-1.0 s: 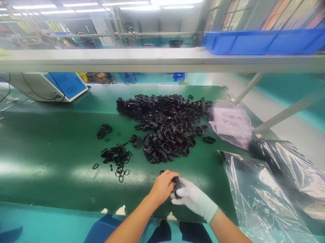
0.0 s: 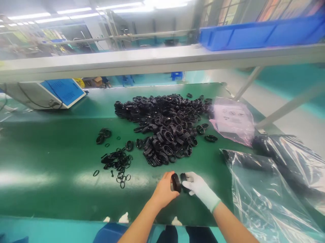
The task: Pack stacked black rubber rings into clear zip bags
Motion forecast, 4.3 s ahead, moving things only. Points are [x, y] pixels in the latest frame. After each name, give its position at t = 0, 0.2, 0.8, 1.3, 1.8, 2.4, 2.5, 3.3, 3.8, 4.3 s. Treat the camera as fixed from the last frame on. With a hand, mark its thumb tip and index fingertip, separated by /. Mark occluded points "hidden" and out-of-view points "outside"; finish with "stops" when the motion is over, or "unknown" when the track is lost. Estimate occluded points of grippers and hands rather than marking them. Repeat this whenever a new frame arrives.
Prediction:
stack of black rubber rings: [185, 183] [184, 183] [183, 185] [183, 183] [183, 184] [182, 185] [181, 183] [180, 184] [177, 183] [177, 184]
black oval rubber ring: hidden hidden [147, 153] [163, 186] [173, 185] hidden hidden hidden hidden hidden
black oval rubber ring: hidden hidden hidden hidden hidden [149, 153] [147, 153] [172, 185] hidden hidden
left hand: [177, 194]/[175, 173] [182, 195]/[180, 174] [147, 156]/[146, 153] [153, 181]/[158, 182] [175, 198]/[173, 175] [162, 177]/[166, 167] [144, 158]/[151, 154] [175, 179]/[170, 184] [171, 198]/[172, 172] [175, 203]/[173, 176]
right hand: [184, 183]/[184, 176] [184, 182]/[184, 176] [183, 185]/[184, 180] [183, 185]/[185, 181] [183, 185]/[185, 179] [180, 187]/[185, 181] [180, 187]/[184, 181] [180, 186]/[184, 180] [176, 187]/[184, 178] [176, 187]/[184, 177]

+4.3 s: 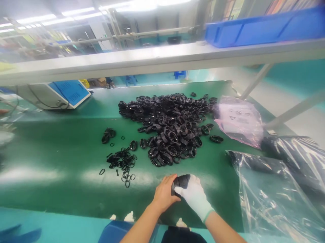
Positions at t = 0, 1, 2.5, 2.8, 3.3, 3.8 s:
stack of black rubber rings: [181, 184] [178, 183] [181, 185] [178, 184] [176, 174] outside
left hand: [178, 203]/[176, 176] [170, 186]/[168, 179] [173, 197]/[173, 174] [170, 194]/[172, 175] unknown
right hand: [179, 187]/[187, 177] [178, 188]/[187, 178] [188, 176]/[189, 175] [173, 190]/[192, 175] [173, 179]/[187, 168] outside

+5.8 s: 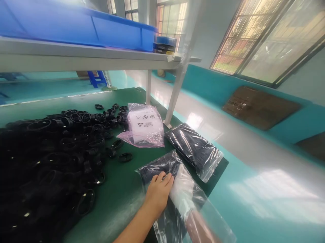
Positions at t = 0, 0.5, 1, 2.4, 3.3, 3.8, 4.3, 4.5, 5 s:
stack of black rubber rings: [172, 174] [172, 175] [173, 177] [177, 171] [178, 169] hidden hidden hidden hidden
stack of black rubber rings: hidden hidden hidden hidden hidden hidden [74, 222] [69, 224] outside
left hand: [165, 186]/[175, 177] [163, 178]/[171, 169] [162, 172]/[166, 162] [152, 194]/[151, 206] [155, 190]/[151, 203] [144, 202]/[142, 211] [77, 239]/[84, 228] [75, 240]/[82, 234] outside

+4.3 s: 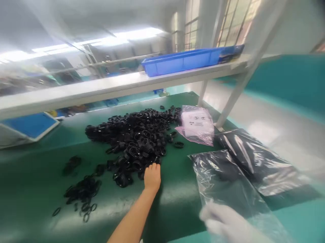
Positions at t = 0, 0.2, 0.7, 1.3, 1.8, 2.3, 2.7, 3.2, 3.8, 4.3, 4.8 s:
stack of black rubber rings: [155, 163] [153, 162] [157, 187] [161, 181] [155, 195] [161, 190] [159, 189] [160, 190] [157, 189] [157, 189] [152, 190]
black oval rubber ring: hidden hidden hidden [155, 180] [154, 181] [152, 186] [156, 190] hidden hidden hidden hidden
black oval rubber ring: hidden hidden hidden hidden hidden hidden [139, 175] [139, 175] [139, 175] [139, 171] [145, 192]
left hand: [157, 170]/[158, 169] [156, 171]/[157, 171] [151, 190]/[155, 189] [153, 185]/[154, 185] [148, 188]/[155, 184] [151, 198]/[156, 179] [158, 204]/[157, 181] [135, 176]/[138, 175] [153, 187]/[152, 191] [142, 185]/[144, 172] [149, 206]/[149, 184]
right hand: [212, 229]/[206, 225] [175, 216]/[170, 208] [156, 188]/[160, 178] [163, 186]/[162, 174] [153, 188]/[151, 189] [159, 185]/[162, 183] [158, 188]/[159, 183] [159, 190]/[162, 184] [157, 190]/[160, 184] [156, 192]/[161, 185] unknown

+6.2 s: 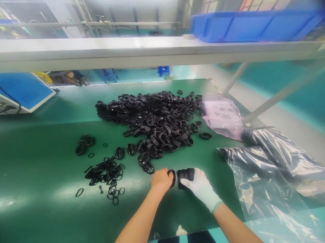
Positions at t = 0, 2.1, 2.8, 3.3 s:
stack of black rubber rings: [186, 178] [182, 178] [178, 172] outside
left hand: [171, 173]/[168, 177] [177, 191]/[176, 170] [174, 179]/[174, 166] [264, 228]/[261, 211]
right hand: [184, 180]/[192, 173] [179, 181]/[193, 170] [175, 176]/[191, 164] outside/[292, 237]

